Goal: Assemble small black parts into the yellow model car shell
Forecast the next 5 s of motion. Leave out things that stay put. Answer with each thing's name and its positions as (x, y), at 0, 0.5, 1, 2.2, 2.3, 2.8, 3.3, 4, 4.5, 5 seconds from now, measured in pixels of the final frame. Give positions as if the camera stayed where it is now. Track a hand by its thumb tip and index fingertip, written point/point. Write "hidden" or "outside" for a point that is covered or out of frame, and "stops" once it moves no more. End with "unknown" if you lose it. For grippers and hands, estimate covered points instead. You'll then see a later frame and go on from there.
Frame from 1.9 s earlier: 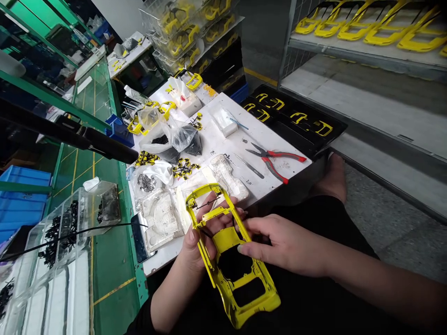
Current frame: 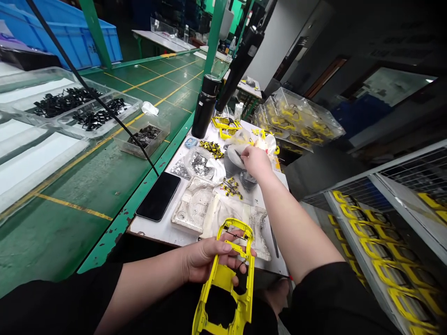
yellow model car shell: (226, 282) (226, 282) (227, 283) (227, 289) (228, 290) (233, 287) stops
black electric screwdriver: (239, 67) (239, 67) (288, 122) (241, 105) (247, 110) (325, 175) (330, 194) (325, 201) (321, 198) (321, 199)
right hand: (245, 158)/(242, 157) (249, 160)/(246, 156) (233, 194)/(230, 183) (249, 113)/(248, 109) (249, 125)/(249, 117) (321, 207)/(294, 185) (314, 205)/(292, 194) (298, 211)/(288, 206) (294, 204)/(284, 200) (292, 200)/(286, 205)

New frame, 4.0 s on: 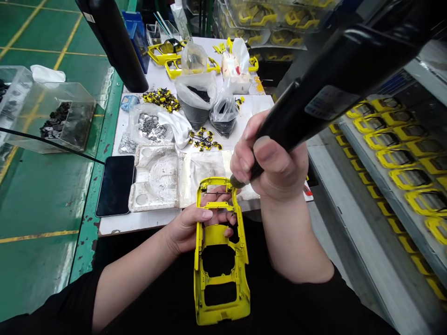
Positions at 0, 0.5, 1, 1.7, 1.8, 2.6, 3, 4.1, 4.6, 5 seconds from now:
yellow model car shell: (220, 248) (221, 249) (221, 248) (221, 248) (221, 248) (221, 248) (221, 249) (230, 250) (240, 224) (215, 192)
left hand: (214, 216)/(230, 191) (214, 216)/(227, 188) (214, 215)/(227, 188) (214, 215)/(223, 187) (214, 214)/(223, 187) (214, 215)/(225, 187) (215, 215)/(226, 187) (222, 205)/(232, 190) (238, 212)/(219, 169) (199, 231)/(129, 140)
right hand: (254, 140)/(250, 138) (247, 130)/(246, 131) (244, 125)/(249, 137) (247, 119)/(252, 131) (245, 120)/(253, 128) (249, 126)/(253, 141) (249, 121)/(252, 145) (283, 160)/(282, 148) (248, 233)/(250, 183) (229, 212)/(227, 161)

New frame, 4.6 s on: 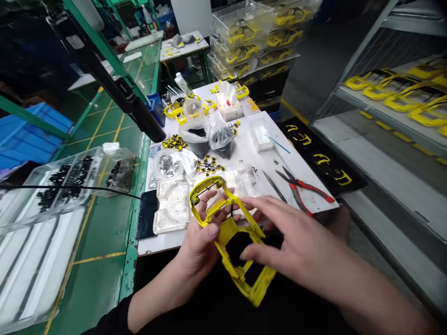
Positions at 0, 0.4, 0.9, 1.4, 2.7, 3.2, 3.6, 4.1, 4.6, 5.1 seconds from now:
yellow model car shell: (233, 238) (210, 212) (212, 200) stops
blue applicator swab: (278, 143) (278, 143) (278, 143) (278, 143) (272, 142) (269, 145) (274, 141) (284, 134) (262, 162) (208, 196)
left hand: (218, 226)/(214, 191) (179, 241)/(141, 185) (168, 220)/(165, 202) (185, 218)/(176, 201) (181, 218)/(180, 202) (182, 217)/(180, 202) (181, 216)/(180, 202) (182, 217)/(180, 201) (184, 216)/(179, 201) (187, 217)/(180, 203)
right hand: (238, 246)/(238, 200) (223, 228)/(211, 185) (227, 207)/(206, 183) (225, 205)/(202, 182) (278, 148)/(288, 141) (266, 152)/(274, 147) unknown

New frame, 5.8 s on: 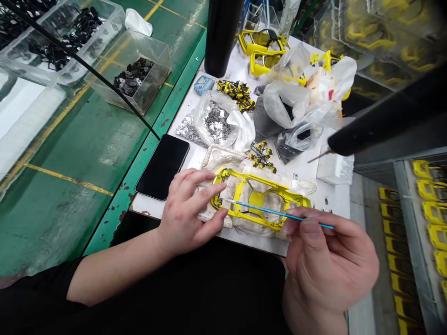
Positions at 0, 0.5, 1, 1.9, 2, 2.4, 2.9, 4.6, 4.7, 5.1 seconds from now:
blue applicator swab: (278, 213) (280, 214) (288, 195) (279, 194) (278, 194) (277, 192) (373, 208) (357, 187) stops
right hand: (299, 219)/(311, 219) (303, 217)/(314, 216) (312, 203)/(324, 204) (299, 200)/(309, 199) (298, 200)/(311, 200) (297, 196)/(308, 198) (404, 217)/(422, 230) (323, 220)/(323, 218) (314, 222)/(314, 222) (317, 233)/(313, 233)

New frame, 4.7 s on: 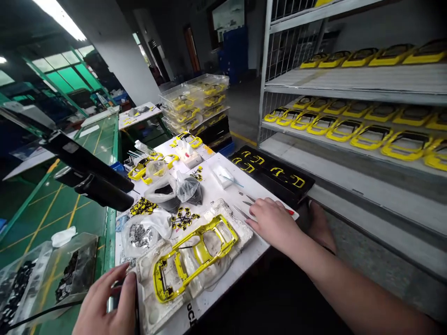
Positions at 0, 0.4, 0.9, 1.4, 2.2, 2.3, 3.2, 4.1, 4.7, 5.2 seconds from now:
metal tweezers: (244, 214) (248, 220) (249, 219) (249, 216) (198, 261) (192, 273) (181, 281) (171, 292) (172, 292) (222, 247)
small silver part: hidden hidden hidden (139, 233) (166, 276) (173, 282) (170, 291) stops
left hand: (131, 266)/(129, 263) (142, 238)/(141, 241) (137, 238)/(139, 236) (136, 236)/(140, 234) (166, 276)/(156, 280) (174, 283)/(163, 286) (170, 303)/(155, 298) (170, 308)/(163, 299) (168, 305)/(165, 298) (158, 297)/(161, 295)
right hand: (249, 217)/(252, 216) (257, 221)/(259, 223) (260, 224)/(250, 217) (253, 230)/(247, 219) (203, 259)/(198, 261) (196, 270)/(191, 272) (185, 276)/(195, 281) (178, 281)/(190, 289) (180, 282)/(191, 289) (215, 249)/(220, 249)

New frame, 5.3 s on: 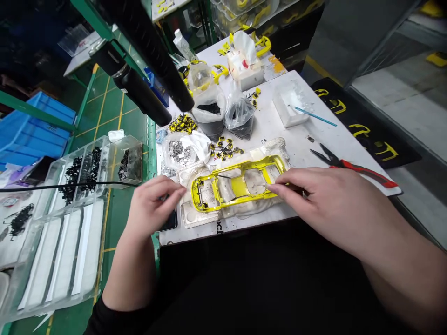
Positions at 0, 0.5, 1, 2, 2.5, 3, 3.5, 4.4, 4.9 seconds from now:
metal tweezers: (288, 188) (311, 192) (307, 192) (253, 198) (232, 198) (221, 197) (209, 177) (206, 179) (207, 180)
small silver part: hidden hidden (171, 152) (217, 192) (212, 200) (209, 198) (198, 181) stops
left hand: (184, 188)/(184, 192) (179, 158)/(178, 160) (172, 153)/(171, 152) (214, 198)/(212, 191) (217, 206)/(204, 199) (214, 202)/(201, 198) (193, 193)/(190, 195) (195, 193)/(199, 187) (195, 192)/(199, 190)
right hand: (274, 186)/(276, 187) (297, 187)/(294, 191) (294, 188)/(290, 189) (248, 198)/(245, 198) (232, 199)/(230, 199) (227, 194)/(226, 198) (215, 178)/(216, 184) stops

